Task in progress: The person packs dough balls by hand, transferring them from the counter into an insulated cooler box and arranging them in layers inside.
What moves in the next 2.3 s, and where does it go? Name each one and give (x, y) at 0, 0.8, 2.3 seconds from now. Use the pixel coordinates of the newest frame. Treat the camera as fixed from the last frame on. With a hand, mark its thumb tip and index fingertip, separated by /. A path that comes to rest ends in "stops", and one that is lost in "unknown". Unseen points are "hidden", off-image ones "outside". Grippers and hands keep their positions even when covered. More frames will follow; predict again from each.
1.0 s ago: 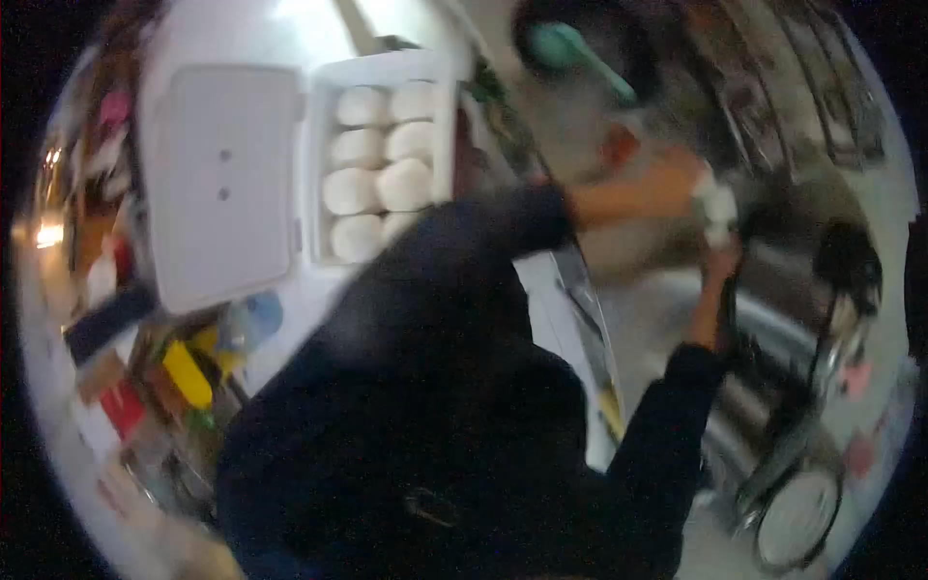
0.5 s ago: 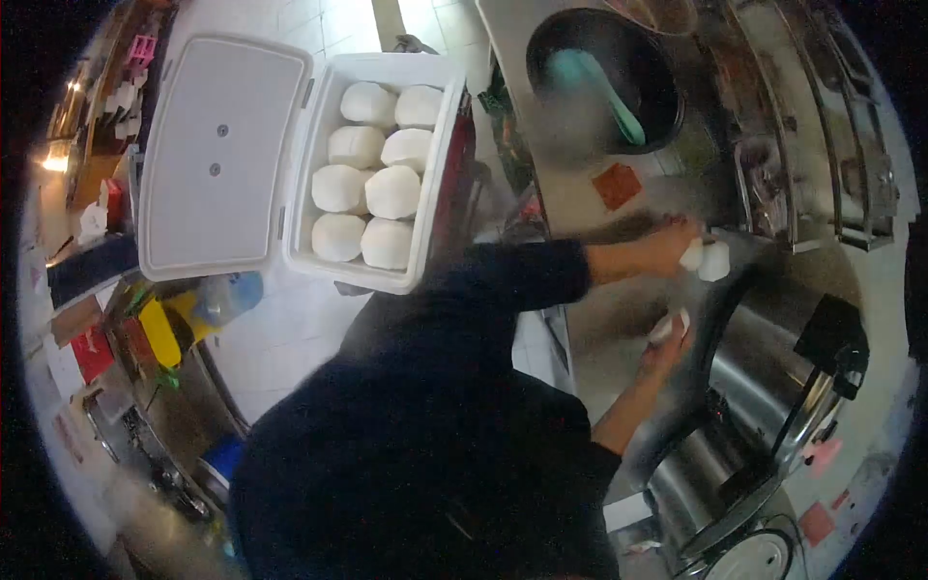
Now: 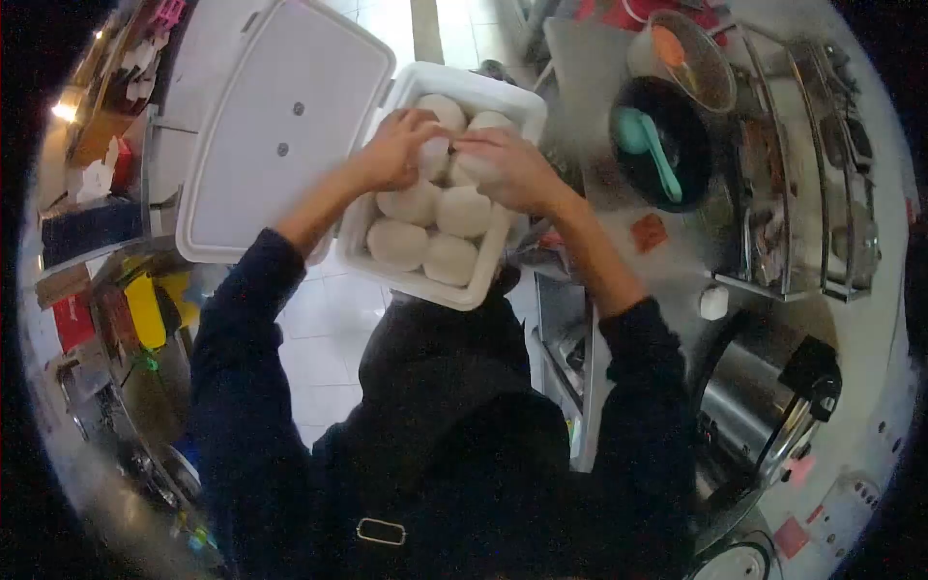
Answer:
white dough ball: (431, 155) (428, 147) (382, 132)
left hand: (416, 168)/(447, 132) (459, 168)/(460, 133) (403, 196)/(395, 169)
right hand: (480, 185)/(460, 142) (519, 187)/(533, 148) (472, 129)/(452, 100)

